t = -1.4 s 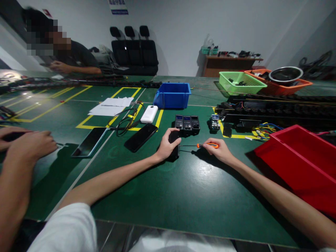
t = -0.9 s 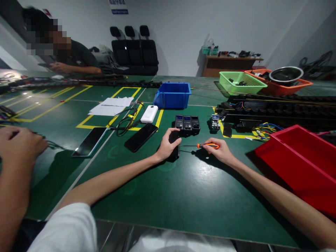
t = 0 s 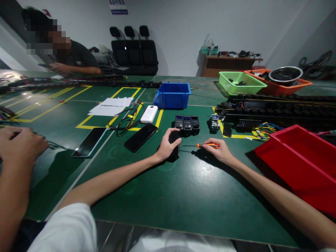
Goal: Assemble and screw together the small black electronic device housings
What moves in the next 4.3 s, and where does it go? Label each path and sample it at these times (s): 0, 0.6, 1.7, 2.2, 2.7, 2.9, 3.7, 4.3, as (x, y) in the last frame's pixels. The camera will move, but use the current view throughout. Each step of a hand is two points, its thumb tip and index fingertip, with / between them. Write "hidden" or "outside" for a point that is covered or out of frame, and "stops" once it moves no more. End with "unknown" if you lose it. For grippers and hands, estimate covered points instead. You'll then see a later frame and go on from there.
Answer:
left hand: (181, 139)/(179, 131) (181, 138)/(179, 131) (181, 138)/(178, 131) (180, 136)/(174, 128) (184, 147)/(178, 127) (184, 148)/(178, 128) (184, 146)/(177, 128) (184, 145)/(177, 128)
right hand: (203, 146)/(203, 148) (203, 145)/(203, 148) (205, 146)/(202, 143) (205, 145)/(202, 143) (206, 143)/(204, 142) (205, 143)/(204, 141) (209, 139)/(204, 141) (203, 147)/(204, 144)

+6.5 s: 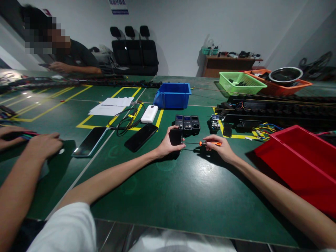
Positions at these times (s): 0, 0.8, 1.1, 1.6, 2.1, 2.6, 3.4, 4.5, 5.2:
left hand: (185, 147)/(178, 129) (182, 138)/(177, 129) (184, 143)/(178, 130) (184, 144)/(177, 129) (182, 137)/(177, 129) stops
right hand: (206, 144)/(204, 141) (204, 147)/(203, 144) (206, 143)/(203, 147) (204, 147)/(203, 145) (205, 144)/(202, 148) (203, 149)/(202, 146) (204, 145)/(202, 148) (202, 148)/(200, 147) (205, 143)/(203, 146)

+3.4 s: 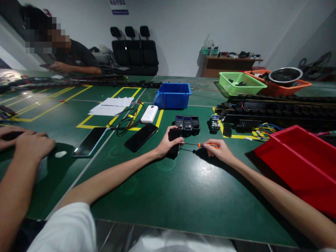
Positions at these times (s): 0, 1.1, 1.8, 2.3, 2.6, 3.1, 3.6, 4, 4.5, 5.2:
right hand: (204, 145)/(202, 148) (202, 148)/(200, 147) (205, 143)/(203, 146) (205, 147)/(206, 142) (206, 143)/(204, 144) (206, 146)/(206, 143) (205, 144)/(204, 142) (205, 146)/(205, 143) (205, 146)/(206, 144) (207, 144)/(208, 142)

